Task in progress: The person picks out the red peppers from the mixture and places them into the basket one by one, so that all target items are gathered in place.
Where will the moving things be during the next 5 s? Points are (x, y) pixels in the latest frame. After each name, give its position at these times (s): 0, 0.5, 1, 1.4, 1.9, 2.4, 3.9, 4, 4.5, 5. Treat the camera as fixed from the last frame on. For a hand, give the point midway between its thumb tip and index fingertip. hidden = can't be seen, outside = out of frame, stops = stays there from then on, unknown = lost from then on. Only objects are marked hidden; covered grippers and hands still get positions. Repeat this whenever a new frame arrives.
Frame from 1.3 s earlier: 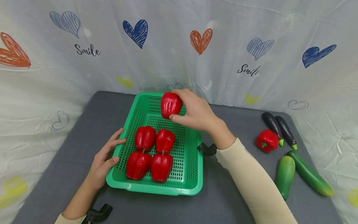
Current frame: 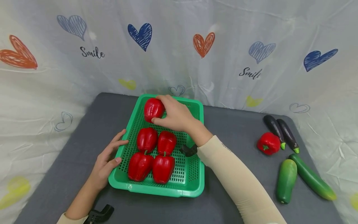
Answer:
red bell pepper: (154, 110) (155, 113) (155, 115) (154, 116) stops
right hand: (153, 110) (153, 112) (154, 114) (153, 115) (153, 116) (153, 116) (155, 116) (154, 117) (156, 119) (163, 120)

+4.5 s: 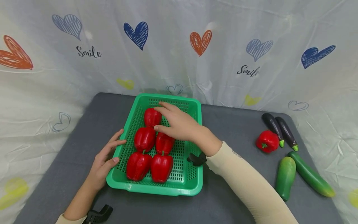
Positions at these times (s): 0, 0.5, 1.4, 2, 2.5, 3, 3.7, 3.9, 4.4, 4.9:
right hand: (154, 118) (160, 120) (184, 121) (215, 123) (246, 125) (266, 132) (270, 141) (269, 142) (266, 145) (263, 142)

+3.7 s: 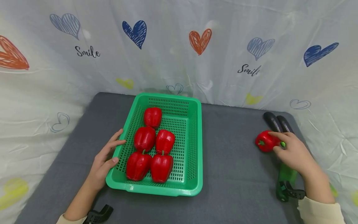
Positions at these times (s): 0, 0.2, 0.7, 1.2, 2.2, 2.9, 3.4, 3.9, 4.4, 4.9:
red bell pepper: (267, 141) (264, 141) (262, 142) (262, 142) (260, 145) (259, 145) (258, 145) (254, 140) (246, 134) (233, 129)
right hand: (271, 140) (269, 142) (266, 145) (263, 141) (256, 144) (255, 146) (253, 145) (249, 140) (239, 134) (226, 128)

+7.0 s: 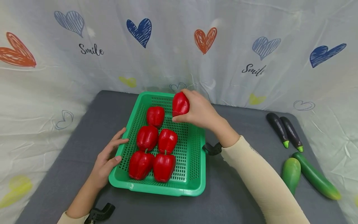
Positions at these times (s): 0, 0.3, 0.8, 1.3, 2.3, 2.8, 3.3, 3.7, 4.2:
red bell pepper: (182, 106) (178, 108) (173, 113) (171, 114) (171, 118) stops
right hand: (175, 106) (170, 108) (167, 114) (165, 114) (166, 117) (165, 117) (166, 112) (166, 111) (172, 111)

